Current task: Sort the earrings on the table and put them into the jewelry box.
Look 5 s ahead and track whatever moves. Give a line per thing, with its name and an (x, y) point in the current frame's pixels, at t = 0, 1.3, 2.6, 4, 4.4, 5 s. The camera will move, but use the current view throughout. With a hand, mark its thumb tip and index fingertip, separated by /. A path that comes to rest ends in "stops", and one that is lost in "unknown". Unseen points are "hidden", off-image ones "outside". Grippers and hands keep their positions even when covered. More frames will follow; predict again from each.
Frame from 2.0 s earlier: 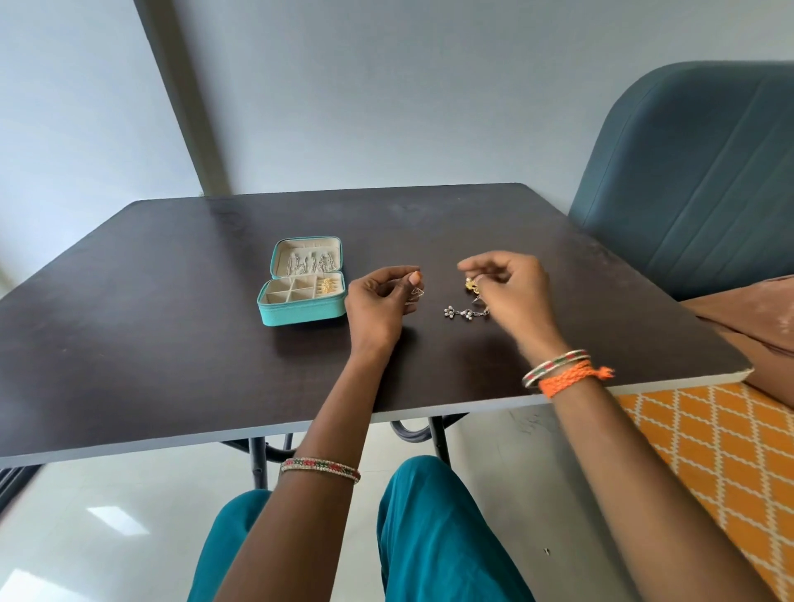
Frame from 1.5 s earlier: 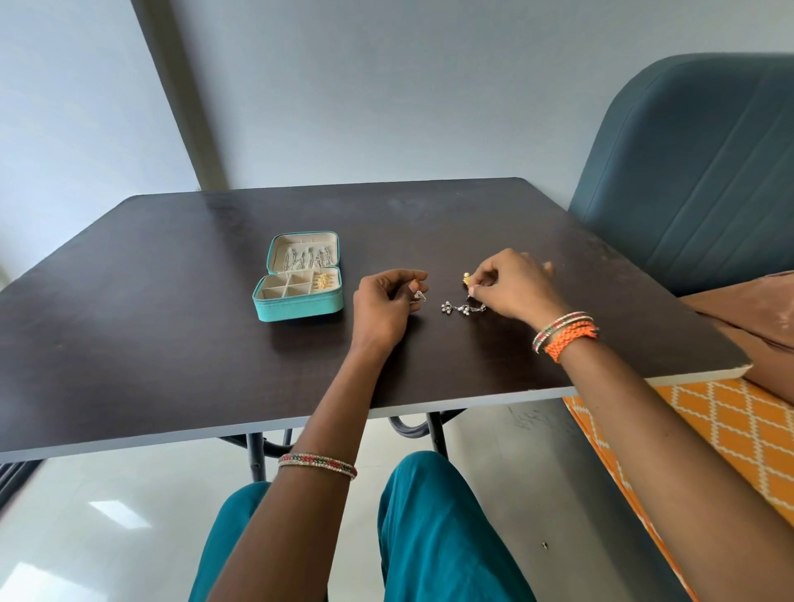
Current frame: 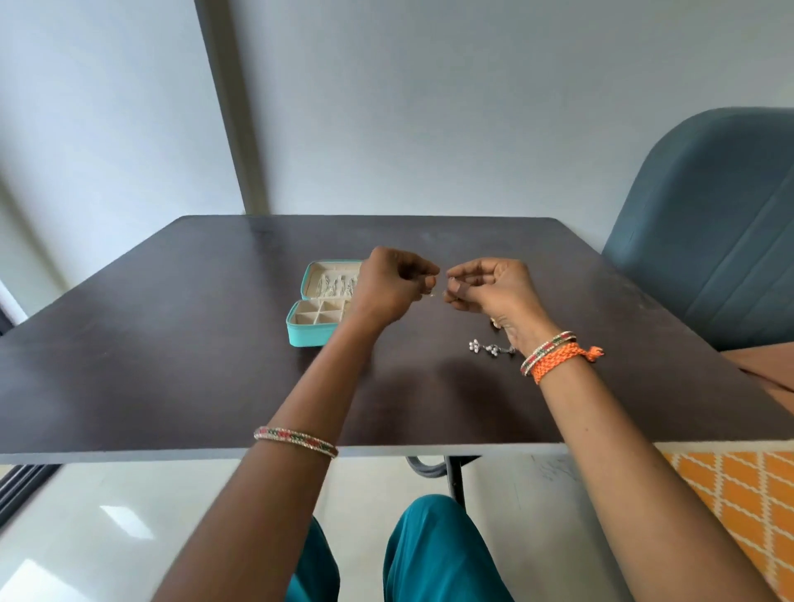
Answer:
triangle drop earring: (431, 293) (410, 298) hidden hidden (409, 298) (409, 298)
triangle drop earring: (447, 294) (421, 297) hidden hidden (420, 300) (420, 300)
left hand: (427, 282)/(432, 274) (401, 296)/(409, 294) (365, 272)/(383, 266) (431, 304)/(452, 299) (453, 330)/(462, 327) (441, 336)/(462, 337)
right hand: (448, 287)/(450, 278) (418, 296)/(416, 290) (403, 281)/(392, 286) (517, 301)/(500, 300) (544, 321)/(535, 317) (523, 311)/(519, 314)

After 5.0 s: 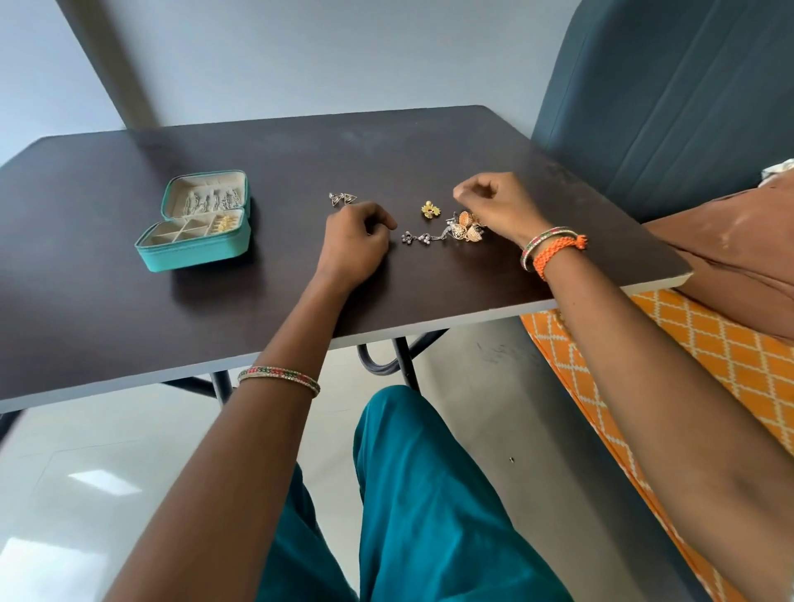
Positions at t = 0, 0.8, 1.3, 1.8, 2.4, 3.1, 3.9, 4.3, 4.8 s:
gold and green beaded earring: (431, 210) (400, 200) (400, 211) (379, 200) (380, 200) (380, 202) (382, 203) (392, 207) (389, 220)
gold and green beaded earring: (483, 220) (483, 220) (483, 220) (483, 220) (475, 211) (463, 206) (462, 190) (439, 188) (403, 220)
rose-gold bell earring: (465, 218) (465, 218) (465, 218) (465, 218) (465, 214) (460, 212) (482, 203) stops
left hand: (372, 230)/(394, 228) (402, 209)/(392, 183) (407, 216)/(406, 217) (380, 198)/(382, 202) (379, 197)/(377, 205) (378, 197)/(377, 205) (380, 192)/(383, 203) (391, 202)/(396, 209) (388, 213)/(394, 220)
right hand: (453, 194)/(449, 198) (403, 192)/(395, 194) (412, 198)/(403, 191) (493, 204)/(484, 208) (472, 191)/(471, 192) (460, 185)/(459, 191) (469, 182)/(454, 182) (442, 180)/(428, 176) (407, 210)/(399, 202)

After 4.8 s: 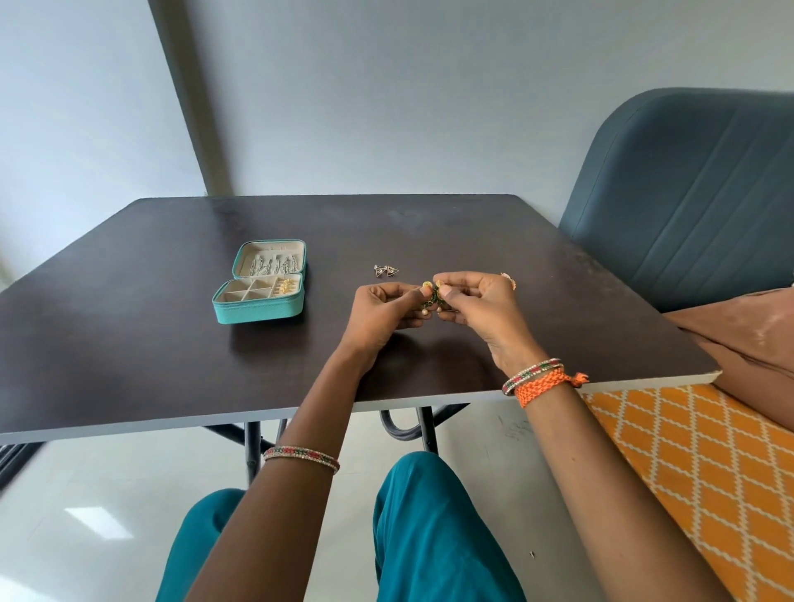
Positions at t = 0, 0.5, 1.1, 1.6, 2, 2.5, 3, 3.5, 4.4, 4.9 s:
gold and green beaded earring: (427, 295) (373, 324) (349, 337) (344, 332) stops
gold and green beaded earring: (439, 297) (386, 318) (364, 329) stops
rose-gold bell earring: (509, 281) (509, 281) (509, 281) (509, 281) (509, 281) (509, 281) (509, 281) (501, 269) (485, 246) (478, 253)
left hand: (427, 290)/(432, 297) (371, 319)/(369, 327) (350, 327)/(346, 336) (349, 326)/(340, 333) (345, 319)/(332, 324) (341, 304)/(350, 303) (461, 250)/(470, 253) (483, 255)/(486, 260) (475, 246)/(480, 252) (470, 240)/(473, 240)
right hand: (444, 288)/(436, 280) (385, 321)/(380, 309) (363, 326)/(357, 314) (357, 328)/(357, 319) (370, 304)/(363, 307) (422, 309)/(402, 309) (526, 258)/(524, 280) (495, 267)/(504, 270) (488, 256)/(487, 250) (482, 246)/(483, 245)

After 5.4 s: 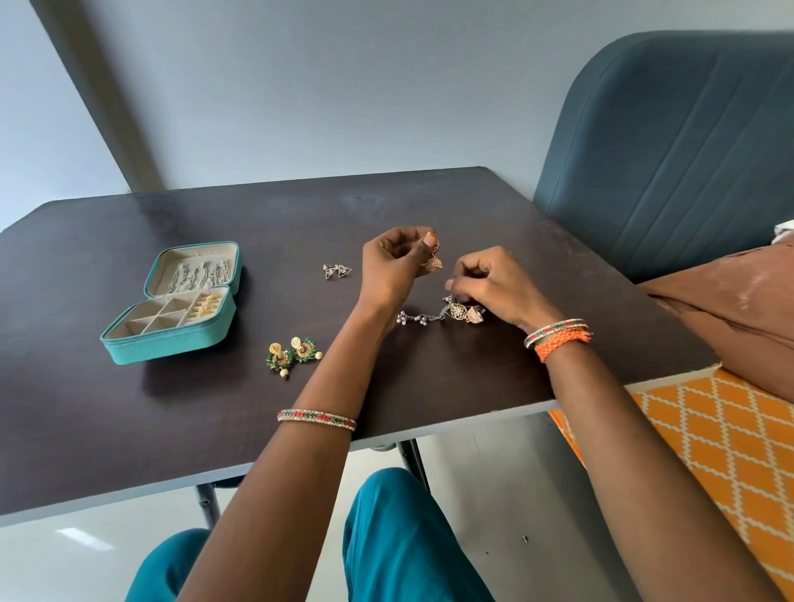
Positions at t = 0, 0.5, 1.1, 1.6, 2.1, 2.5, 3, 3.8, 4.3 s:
rose-gold bell earring: (432, 257) (432, 267) (448, 266) (444, 265) (413, 265) (422, 265) stops
rose-gold bell earring: (468, 313) (465, 314) (461, 263) (458, 259) (426, 242) (434, 259) (436, 262) stops
left hand: (432, 237)/(432, 237) (433, 246)/(433, 246) (441, 253)/(446, 249) (440, 249)/(443, 249) (412, 257)/(410, 251) (419, 258)/(412, 245) (411, 258)/(408, 252) (422, 272)/(422, 274) (436, 279)/(432, 275)
right hand: (446, 285)/(455, 297) (456, 303)/(462, 312) (463, 249)/(462, 254) (457, 246)/(455, 248) (429, 235)/(429, 237) (432, 248)/(434, 252) (436, 250)/(438, 258) (449, 289)/(449, 294) (447, 271)/(449, 272)

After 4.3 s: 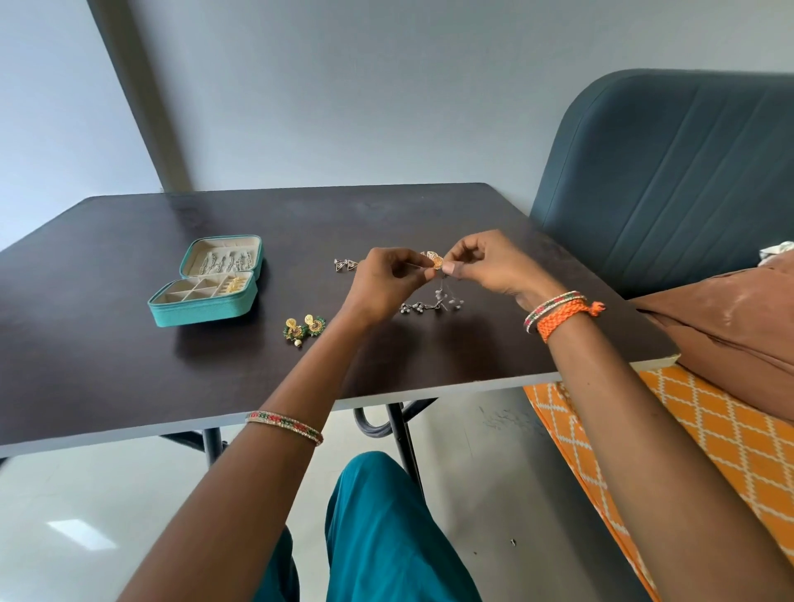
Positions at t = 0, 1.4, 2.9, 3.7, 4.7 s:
silver chain dangle earring: (447, 294) (386, 299) (398, 288) (432, 321) (432, 321)
silver chain dangle earring: (418, 307) (408, 309) (416, 292) (455, 335) (458, 326)
left hand: (432, 271)/(429, 268) (388, 272)/(391, 285) (396, 268)/(400, 281) (427, 311)/(421, 310) (435, 300)/(420, 305)
right hand: (442, 265)/(444, 267) (421, 304)/(421, 305) (416, 271)/(410, 261) (450, 314)/(444, 311) (446, 293)/(440, 296)

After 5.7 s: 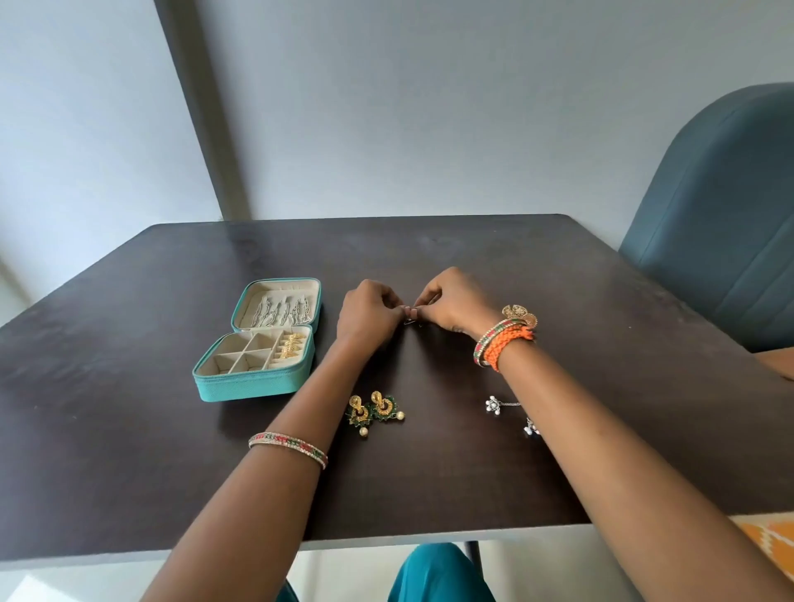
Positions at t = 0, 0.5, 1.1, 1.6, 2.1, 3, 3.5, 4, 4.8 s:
triangle drop earring: (407, 317) (399, 316) (406, 309) (408, 287) (388, 348) (349, 457) (258, 421) (218, 381) (234, 383)
triangle drop earring: (416, 315) (425, 320) (428, 313) (422, 283) (424, 338) (388, 439) (301, 406) (242, 378) (248, 382)
left hand: (407, 309)/(401, 310) (400, 305)/(396, 306) (409, 293)/(399, 300) (418, 269)/(412, 270) (381, 343)/(403, 322) (341, 445)/(369, 405) (258, 389)/(247, 364) (215, 367)/(194, 311) (229, 383)/(232, 372)
right hand: (403, 312)/(413, 312) (425, 308)/(427, 312) (431, 299)/(427, 303) (423, 274)/(422, 266) (444, 342)/(406, 320) (411, 435)/(368, 414) (288, 380)/(287, 368) (243, 366)/(236, 362) (252, 364)/(248, 359)

